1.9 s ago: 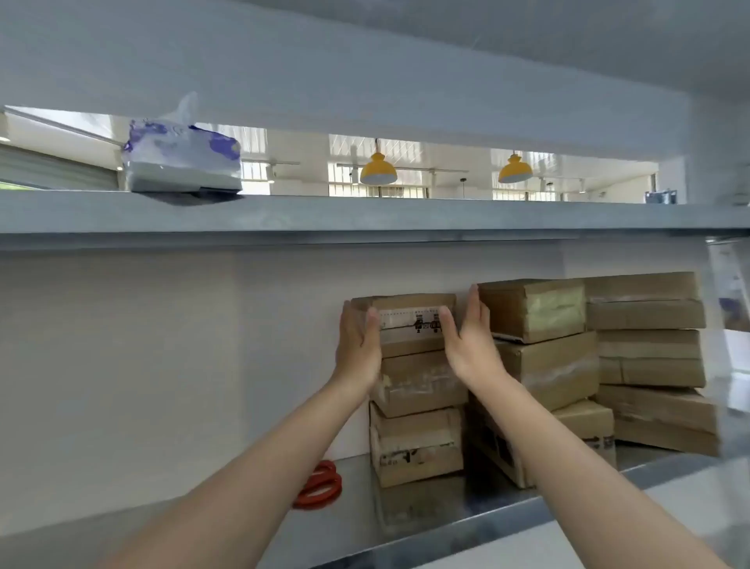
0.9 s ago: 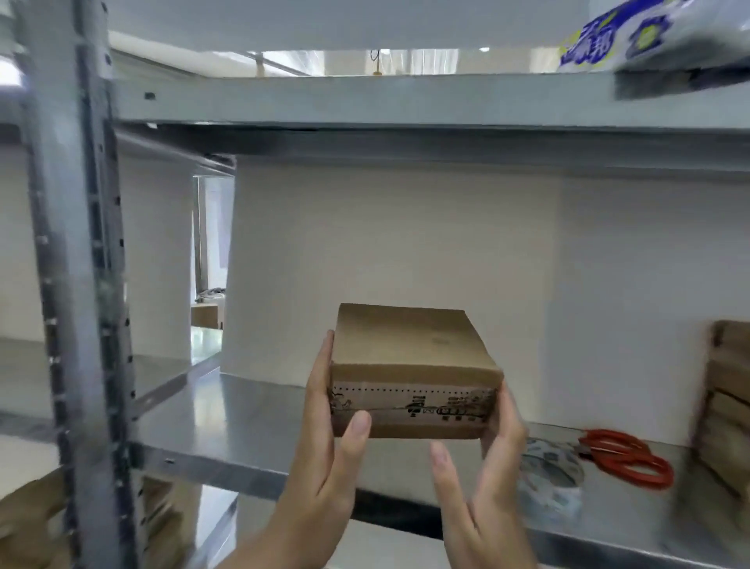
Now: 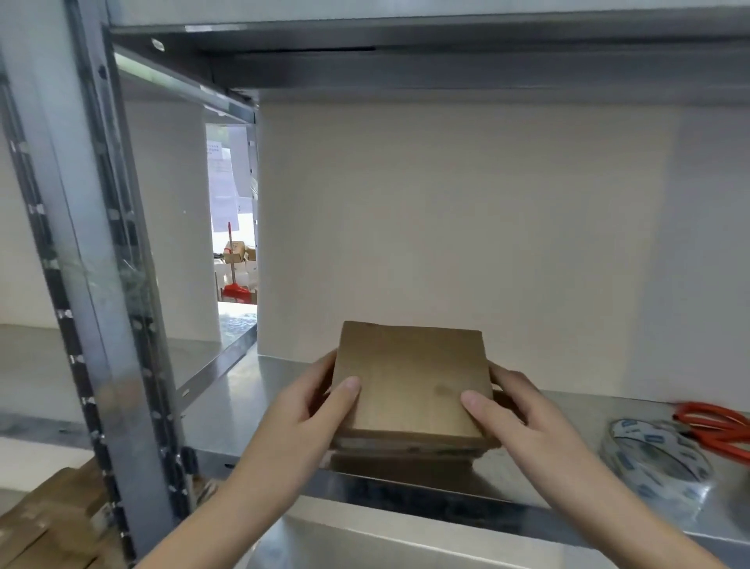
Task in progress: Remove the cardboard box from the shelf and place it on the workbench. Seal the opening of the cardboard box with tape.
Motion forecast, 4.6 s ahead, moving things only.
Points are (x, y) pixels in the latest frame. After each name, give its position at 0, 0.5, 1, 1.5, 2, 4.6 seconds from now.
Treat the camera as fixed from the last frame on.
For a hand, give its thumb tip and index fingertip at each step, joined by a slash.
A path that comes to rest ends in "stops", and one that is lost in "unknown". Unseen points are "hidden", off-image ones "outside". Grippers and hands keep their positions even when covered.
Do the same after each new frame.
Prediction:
small cardboard box with white label: (411, 387) (424, 394) (410, 407) (405, 405) (426, 395) (420, 405)
left hand: (353, 372)/(361, 354) (362, 426)/(350, 361) (350, 391)/(325, 362) (349, 407)/(340, 354) (374, 351)/(374, 323) (412, 372)/(391, 392)
right hand: (463, 393)/(458, 364) (482, 441)/(508, 353) (471, 466)/(490, 395) (450, 494)/(505, 404) (475, 402)/(488, 372) unknown

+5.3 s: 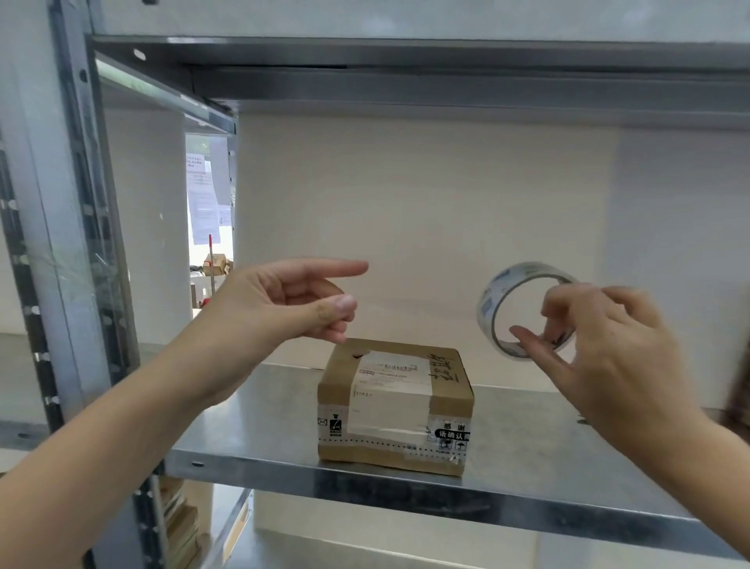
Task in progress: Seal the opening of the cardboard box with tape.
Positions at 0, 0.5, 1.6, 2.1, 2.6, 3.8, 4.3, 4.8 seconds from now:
small cardboard box with white label: (395, 406) (395, 406) (395, 406) (395, 406) (395, 406) (398, 388) (395, 390) (396, 396)
roll of clear tape: (529, 310) (490, 345) (485, 352) (479, 382) (477, 392) (418, 269) (523, 319) (489, 362)
left hand: (346, 306)/(363, 274) (335, 322)/(341, 317) (304, 369)/(297, 354) (322, 366)/(303, 381) (282, 330)/(295, 309) (405, 326)/(401, 304) (390, 341)/(389, 294) (466, 370)/(463, 300)
right hand: (526, 316)/(553, 308) (481, 336)/(480, 336) (443, 338)/(494, 331) (441, 359)/(485, 364) (444, 355)/(484, 376) (454, 218)/(442, 279) (498, 274)/(532, 298) (454, 331)/(507, 343)

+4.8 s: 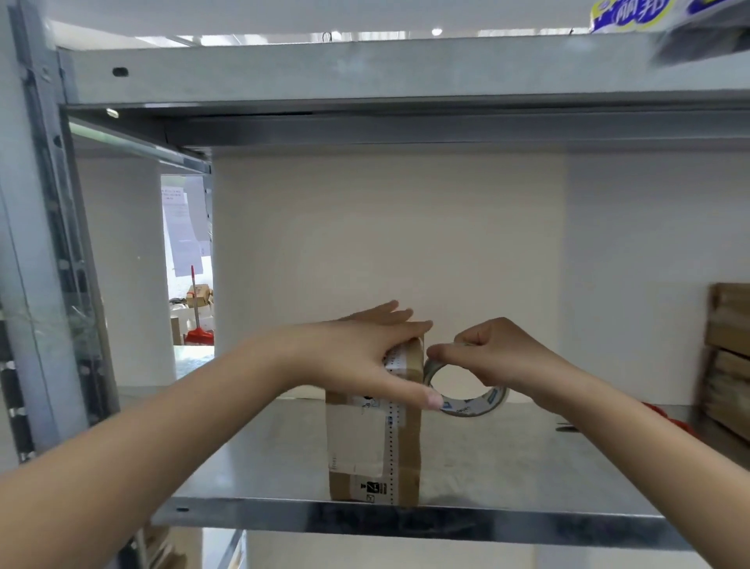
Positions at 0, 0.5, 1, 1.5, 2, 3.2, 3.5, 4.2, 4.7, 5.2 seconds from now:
small cardboard box with white label: (375, 422) (388, 417) (393, 425) (399, 430) (391, 429) (377, 412) (380, 411) (387, 386) (389, 430) (392, 428)
roll of clear tape: (465, 380) (395, 355) (398, 342) (514, 366) (501, 414) (479, 328) (476, 397) (448, 331) (426, 342) (497, 414)
left hand: (438, 391)/(435, 323) (369, 374)/(361, 335) (361, 405)/(349, 347) (366, 407)/(367, 353) (445, 443)/(442, 354) (377, 384)/(359, 317) (383, 380)/(377, 324) (413, 354)/(402, 306) (372, 400)/(356, 349) (370, 401)/(380, 375)
right hand: (428, 353)/(478, 361) (404, 289)/(405, 335) (401, 307)/(417, 343) (467, 337)/(506, 354) (455, 388)/(496, 404) (448, 292)/(479, 312) (435, 372)/(478, 386) (456, 304)/(467, 328) (414, 291)/(444, 329) (461, 386)/(501, 402)

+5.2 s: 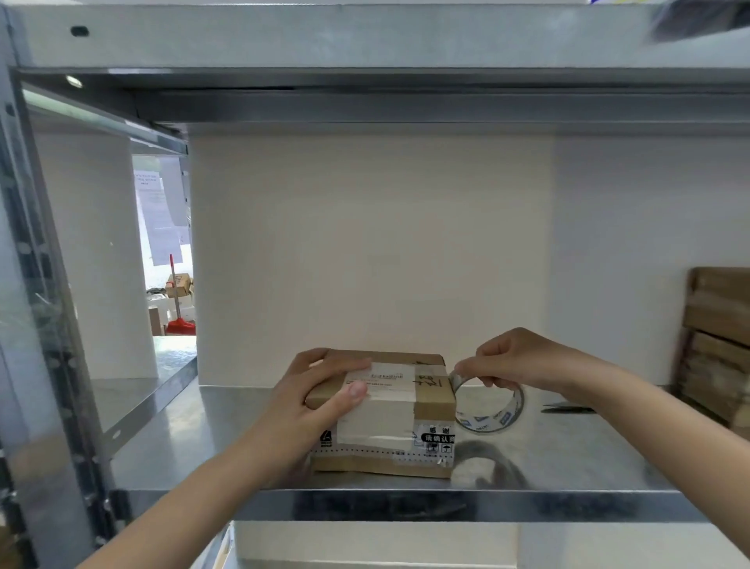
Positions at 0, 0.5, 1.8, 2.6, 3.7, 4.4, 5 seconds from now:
small cardboard box with white label: (382, 414) (403, 391) (402, 399) (385, 415) (411, 399) (351, 395) (366, 421)
roll of clear tape: (486, 398) (499, 346) (476, 343) (476, 347) (402, 278) (397, 297) (332, 332)
left hand: (360, 387)/(370, 361) (452, 410)/(441, 320) (460, 373)/(440, 299) (357, 427)/(337, 349) (413, 382)/(382, 312) (317, 398)/(307, 335) (344, 427)/(333, 354)
right hand: (451, 371)/(490, 385) (487, 323)/(509, 351) (458, 290)/(481, 328) (448, 320)/(483, 338) (426, 224)/(441, 282) (426, 260)/(424, 306) (339, 291)/(345, 321)

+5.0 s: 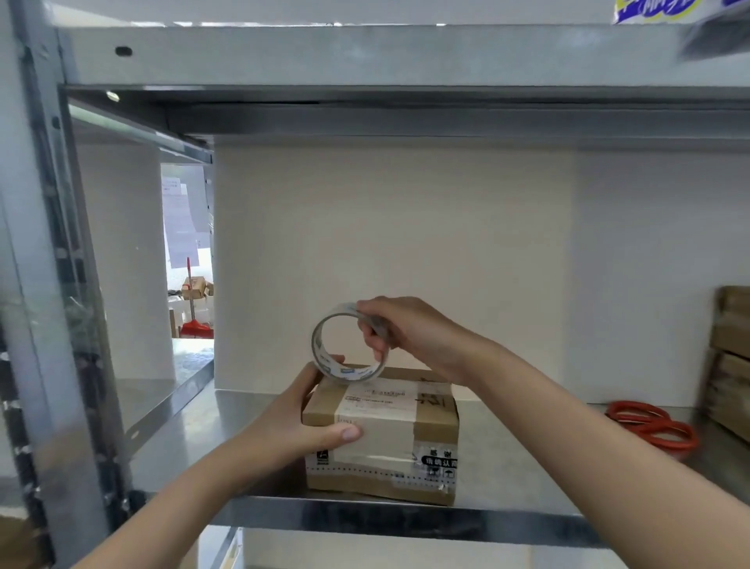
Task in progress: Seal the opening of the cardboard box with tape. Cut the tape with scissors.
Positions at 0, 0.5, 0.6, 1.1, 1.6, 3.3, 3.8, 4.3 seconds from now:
small cardboard box with white label: (382, 434) (396, 437) (399, 439) (389, 437) (382, 437) (378, 435) stops
roll of clear tape: (349, 343) (470, 359) (477, 361) (515, 438) (501, 418) (484, 444) stops
red-handled scissors: (647, 425) (647, 425) (647, 425) (647, 425) (647, 425) (648, 435) (605, 459) (536, 497)
left hand: (360, 440)/(349, 365) (371, 443)/(362, 358) (375, 440)/(366, 357) (364, 448)/(364, 362) (472, 453)/(479, 368) (429, 381)/(439, 372) (431, 381)/(440, 380) (427, 381)/(436, 378)
right hand: (358, 302)/(363, 332) (432, 319)/(471, 338) (440, 320)/(481, 337) (480, 390)/(514, 418) (468, 380)/(494, 417) (639, 431)/(637, 422) unknown

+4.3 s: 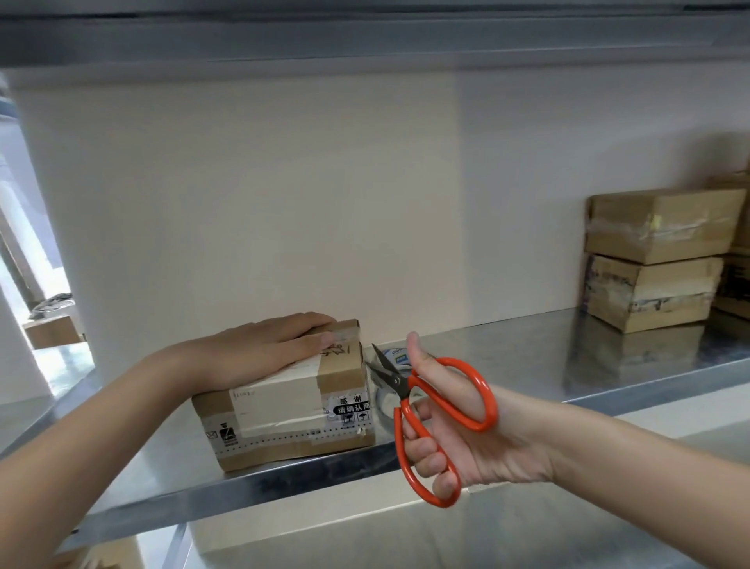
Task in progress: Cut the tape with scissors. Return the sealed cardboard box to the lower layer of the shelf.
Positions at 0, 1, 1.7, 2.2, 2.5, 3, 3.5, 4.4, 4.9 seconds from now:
small cardboard box with white label: (287, 399) (260, 410) (248, 416) (261, 417) (249, 423) outside outside outside outside
roll of clear tape: (396, 375) (396, 375) (427, 368) (447, 366) stops
red-handled scissors: (434, 417) (492, 375) (515, 375) stops
left hand: (331, 331)/(345, 326) (310, 337)/(323, 333) (305, 340)/(316, 340) (209, 334)/(233, 313) (193, 376)/(203, 340) outside (241, 566)/(240, 540) unknown
right hand: (405, 334)/(428, 420) (487, 361)/(514, 365) (402, 373)/(399, 374) (320, 318)/(320, 288) (305, 349)/(328, 309) outside/(278, 546) (314, 551)/(334, 511) (520, 540)/(504, 484) outside

